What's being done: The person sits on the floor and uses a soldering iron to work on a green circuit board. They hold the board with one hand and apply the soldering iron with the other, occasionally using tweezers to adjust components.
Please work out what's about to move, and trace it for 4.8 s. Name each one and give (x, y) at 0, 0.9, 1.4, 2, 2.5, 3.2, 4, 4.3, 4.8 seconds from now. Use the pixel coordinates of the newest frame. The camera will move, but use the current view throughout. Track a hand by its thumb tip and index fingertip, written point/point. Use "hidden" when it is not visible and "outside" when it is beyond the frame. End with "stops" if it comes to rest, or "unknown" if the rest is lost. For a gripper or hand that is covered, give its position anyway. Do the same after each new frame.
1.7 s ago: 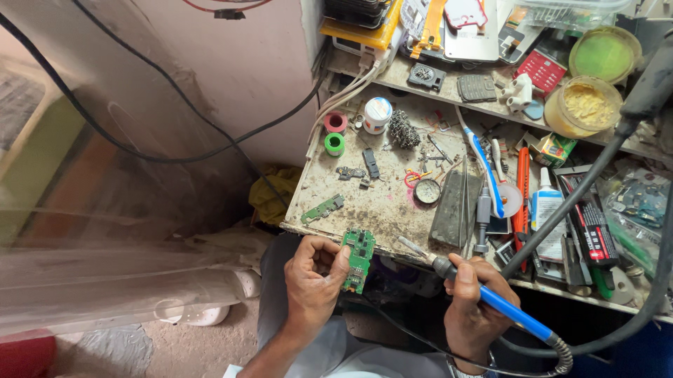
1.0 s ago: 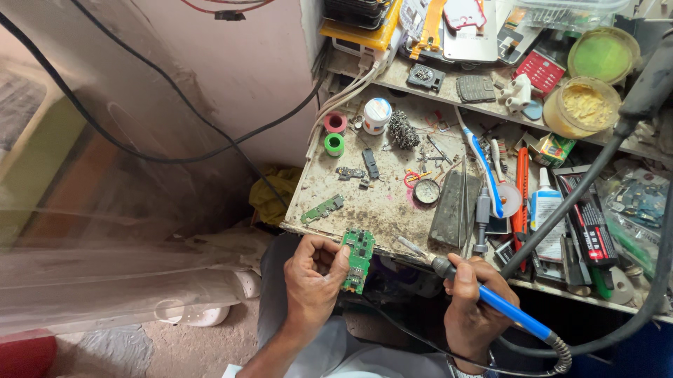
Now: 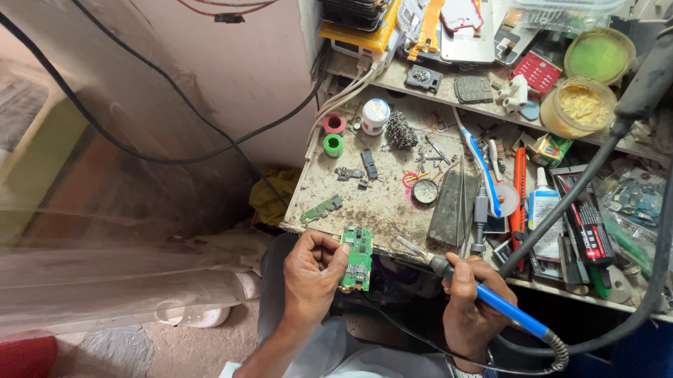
blue-handled soldering iron: (487, 295) (485, 297) (467, 291) (467, 278) (465, 277) (465, 277) (465, 279) (464, 277) (465, 286)
left hand: (347, 248)/(339, 249) (346, 258)/(337, 238) (352, 260)/(350, 230) (352, 255)/(350, 225) (352, 254)/(351, 224) (351, 253)/(350, 224) (350, 253)/(348, 224) (349, 253)/(347, 224) (357, 255)/(336, 240)
right hand: (461, 262)/(451, 258) (458, 264)/(453, 259) (438, 263)/(433, 259) (439, 250)/(435, 249) (436, 250)/(433, 248) (435, 251)/(431, 249) (436, 251)/(430, 250) (435, 251)/(429, 251) (437, 257)/(430, 253)

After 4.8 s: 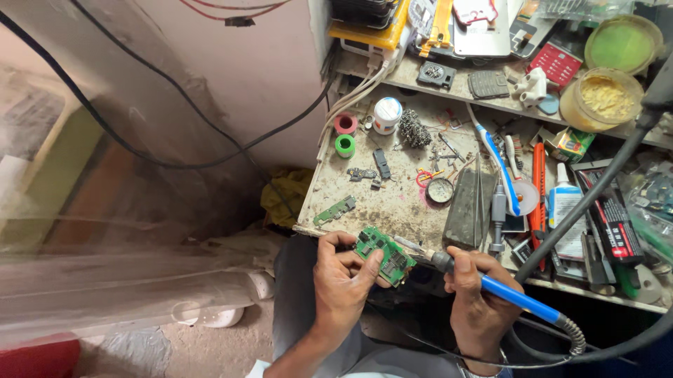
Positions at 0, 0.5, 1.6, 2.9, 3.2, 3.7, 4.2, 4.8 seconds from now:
blue-handled soldering iron: (492, 286) (488, 283) (487, 283) (483, 281) (484, 280) (474, 269) stops
right hand: (462, 256)/(454, 252) (458, 255)/(452, 251) (456, 256)/(450, 252) (454, 254)/(449, 250) (453, 253)/(449, 250) (442, 242)/(437, 244) (438, 239)/(434, 242) (437, 239)/(433, 240)

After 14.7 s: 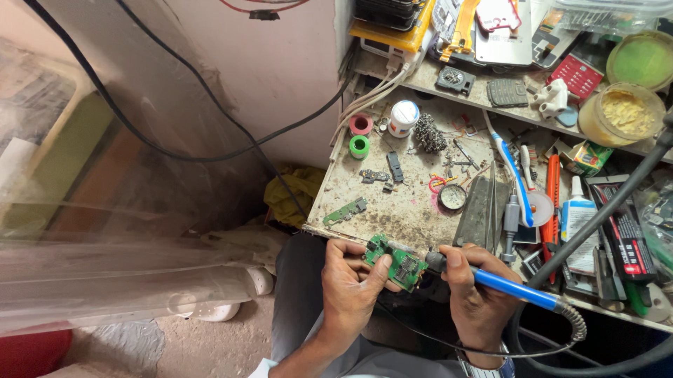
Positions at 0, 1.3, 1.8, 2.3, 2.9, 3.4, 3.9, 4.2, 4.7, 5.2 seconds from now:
green circuit board: (396, 262) (398, 263) (397, 264) (397, 264) (395, 264) (374, 271) stops
blue-handled soldering iron: (484, 278) (490, 279) (489, 279) (497, 284) (504, 285) (507, 287) (499, 286) stops
left hand: (386, 259)/(365, 250) (387, 260)/(366, 251) (387, 260)/(366, 251) (387, 261)/(366, 252) (386, 260)/(366, 250) (369, 255)/(365, 239) (369, 256)/(364, 240) (369, 255)/(364, 240) (368, 255)/(357, 238) (368, 255)/(353, 231)
right hand: (453, 249)/(445, 251) (460, 251)/(452, 254) (459, 250)/(452, 252) (473, 252)/(460, 255) (480, 254)/(465, 256) (478, 258)/(471, 255) (469, 258)/(463, 265) (465, 257)/(460, 265) stops

